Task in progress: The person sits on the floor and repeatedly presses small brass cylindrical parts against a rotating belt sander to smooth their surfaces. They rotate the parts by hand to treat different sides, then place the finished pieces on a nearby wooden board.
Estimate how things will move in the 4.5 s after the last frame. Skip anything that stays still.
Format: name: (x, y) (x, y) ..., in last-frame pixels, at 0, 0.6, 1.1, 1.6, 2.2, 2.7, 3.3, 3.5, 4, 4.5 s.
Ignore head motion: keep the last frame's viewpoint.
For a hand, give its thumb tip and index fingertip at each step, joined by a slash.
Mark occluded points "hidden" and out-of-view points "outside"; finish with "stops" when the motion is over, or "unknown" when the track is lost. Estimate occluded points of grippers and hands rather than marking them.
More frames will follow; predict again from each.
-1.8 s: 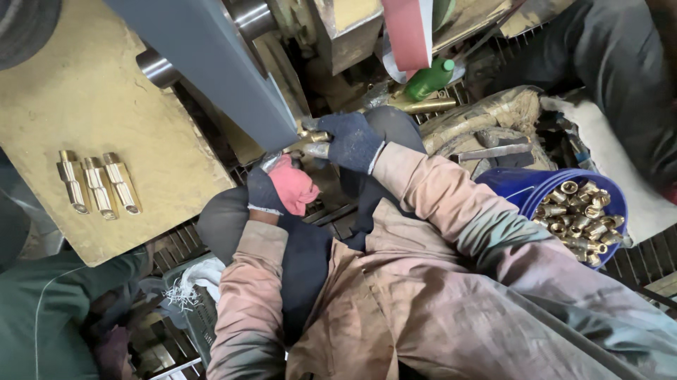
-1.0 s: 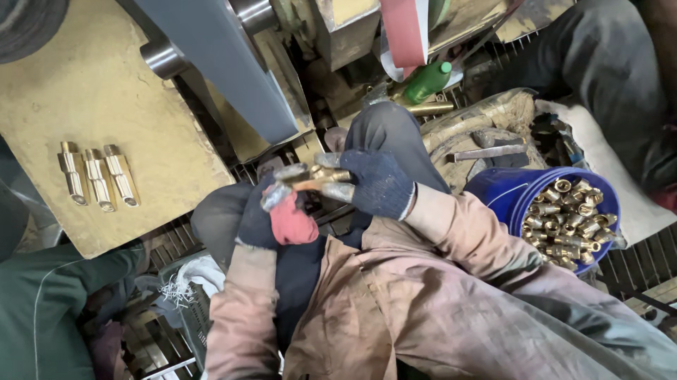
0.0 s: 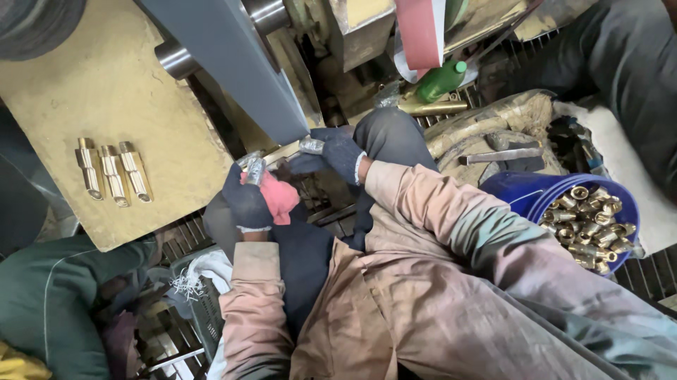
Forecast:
brass tap body: (279, 154) (281, 156) (311, 194) (335, 213) (319, 185) (304, 142) (302, 138) (303, 142) (344, 208) (337, 177)
pink cloth: (277, 196) (294, 191) (312, 242) (320, 258) (303, 238) (292, 193) (296, 187) (295, 194) (321, 252) (312, 220)
left hand: (263, 169)/(265, 163) (279, 166)/(272, 157) (295, 227)/(292, 211) (303, 235)/(297, 217) (300, 211)/(294, 189) (282, 160)/(283, 163) (281, 154)/(288, 153) (280, 160)/(286, 158) (314, 232)/(306, 209) (303, 192)/(308, 178)
right hand: (305, 144)/(302, 144) (299, 138)/(281, 141) (343, 176)/(326, 164) (371, 223)/(345, 186) (345, 190)/(329, 165) (320, 135)/(317, 128) (316, 128)/(319, 128) (320, 136)/(318, 129) (371, 218)/(351, 188) (356, 197)/(347, 162)

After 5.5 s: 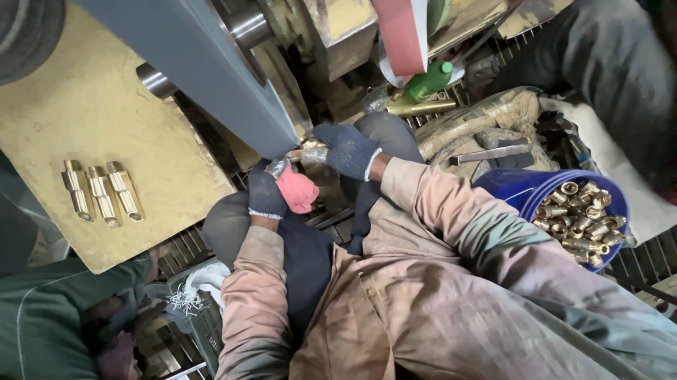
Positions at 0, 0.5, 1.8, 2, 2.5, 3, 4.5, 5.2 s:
brass tap body: (299, 152) (305, 151) (304, 150) (302, 149) (303, 150) (319, 160) (332, 196) (295, 150)
pink cloth: (296, 189) (303, 190) (303, 189) (300, 188) (304, 190) (307, 201) (307, 245) (293, 202)
left hand: (284, 165)/(287, 159) (294, 165)/(295, 160) (293, 164)/(294, 156) (287, 161)/(288, 155) (296, 164)/(297, 160) (298, 173)/(300, 161) (289, 217)/(289, 204) (275, 171)/(282, 165)
right hand: (307, 155)/(307, 134) (317, 153)/(317, 135) (315, 145)/(317, 140) (311, 145)/(316, 139) (314, 143)/(325, 139) (342, 161)/(334, 146) (362, 206)/(344, 176) (314, 138)/(314, 136)

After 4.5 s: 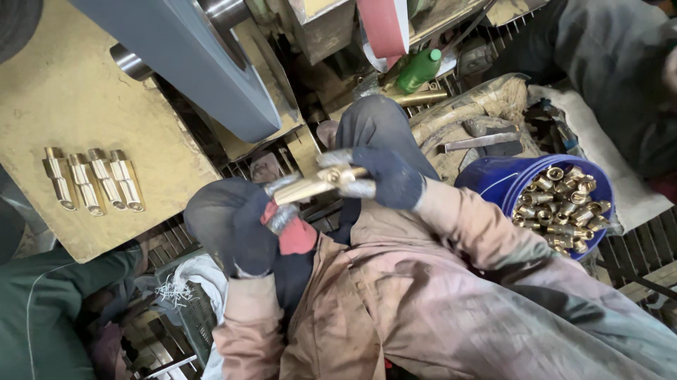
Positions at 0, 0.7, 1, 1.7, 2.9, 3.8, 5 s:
brass tap body: (317, 184) (282, 139) (289, 152) (291, 161) (299, 190) (194, 269) (273, 291)
pink cloth: (294, 233) (281, 192) (283, 200) (282, 191) (291, 217) (214, 298) (277, 303)
left hand: (275, 205)/(275, 193) (263, 160)/(270, 155) (268, 165)/(275, 160) (276, 162)/(275, 150) (300, 201)/(293, 180) (217, 282)/(177, 283) (264, 294)/(267, 288)
right hand: (346, 192)/(327, 161) (300, 125)/(300, 124) (308, 150)/(312, 151) (300, 176)/(290, 160) (312, 207)/(305, 193) (313, 191)/(300, 175) (319, 186)/(312, 176)

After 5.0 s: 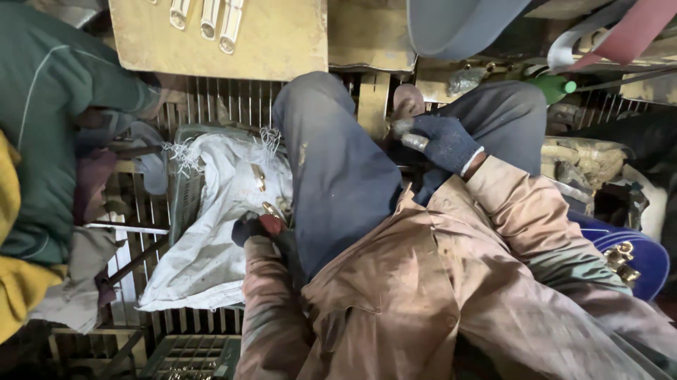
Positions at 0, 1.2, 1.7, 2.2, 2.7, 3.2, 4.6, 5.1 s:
brass tap body: (232, 21) (232, 21) outside (236, 17) (289, 132) (387, 146) (428, 88) (417, 74)
pink cloth: (271, 224) (234, 107) (228, 5) (223, 28) (264, 163) (339, 172) (362, 129) (360, 112)
left hand: (263, 208)/(268, 205) (232, 99)/(225, 79) (228, 9)/(229, 1) (222, 27)/(223, 31) (287, 129)/(288, 130) (364, 148)/(368, 146) (381, 98)/(383, 85) (374, 83)/(376, 80)
right hand: (405, 140)/(401, 126) (393, 141)/(390, 132) (392, 140)/(389, 132) (389, 140)/(387, 132) (402, 145)/(390, 117) (417, 141)/(396, 105) (457, 93)/(445, 73) (448, 72)/(439, 57)

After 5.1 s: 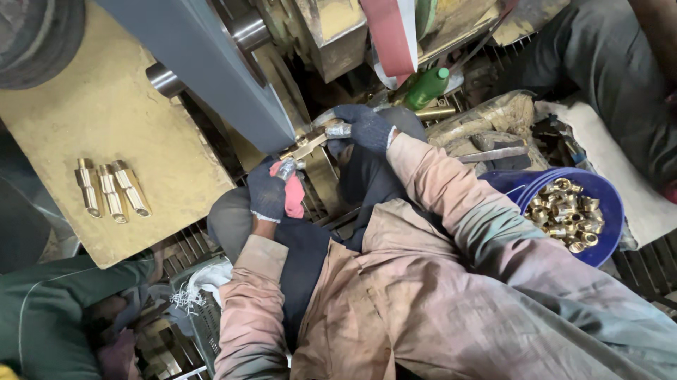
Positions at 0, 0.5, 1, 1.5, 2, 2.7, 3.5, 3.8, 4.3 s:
brass tap body: (307, 147) (308, 143) (308, 148) (309, 145) (302, 148) (309, 184) (284, 158) (281, 159) (279, 165)
pink cloth: (291, 193) (294, 192) (293, 195) (294, 193) (299, 189) (295, 225) (278, 200) (282, 199) (290, 199)
left hand: (287, 167)/(288, 163) (290, 160)/(293, 163) (288, 166)/(291, 162) (287, 158)/(295, 156) (290, 158)/(298, 159) (295, 202)/(293, 199) (258, 166)/(268, 167) (271, 173)/(271, 163) (280, 169)/(272, 163)
right hand: (329, 130)/(318, 123) (327, 129)/(320, 125) (331, 133)/(321, 126) (329, 131)/(321, 127) (318, 145)/(326, 133) (329, 188)/(322, 163) (310, 143)/(304, 140) (305, 137)/(301, 143) (291, 138)/(284, 144)

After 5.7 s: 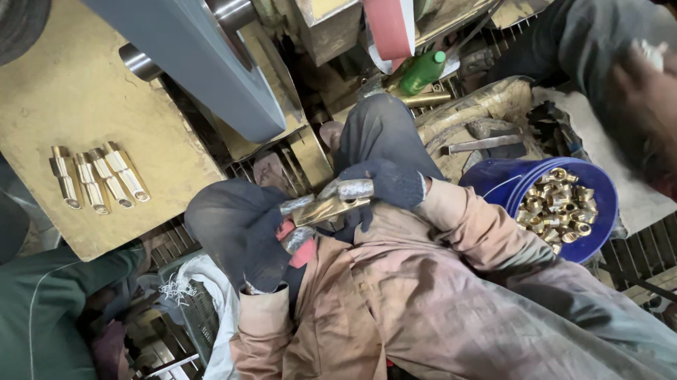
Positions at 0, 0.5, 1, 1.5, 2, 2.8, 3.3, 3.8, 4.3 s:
brass tap body: (328, 207) (301, 166) (288, 136) (291, 137) (291, 139) (260, 164) (261, 154) (269, 156) (284, 177)
pink cloth: (299, 246) (280, 219) (272, 187) (277, 180) (288, 177) (250, 213) (258, 198) (271, 192) (293, 230)
left hand: (288, 219)/(285, 208) (263, 187)/(269, 184) (247, 152)/(256, 158) (258, 147)/(269, 150) (281, 147)/(290, 139) (264, 206)/(249, 183) (235, 172)/(243, 164) (254, 167)/(247, 164) (275, 208)/(270, 204)
right hand: (347, 191)/(331, 194) (327, 166)/(308, 149) (304, 130)/(293, 117) (301, 141)/(296, 119) (291, 145)/(296, 119) (289, 159)/(280, 154) (284, 142)/(280, 146) (282, 141)/(270, 147) (305, 152)/(291, 152)

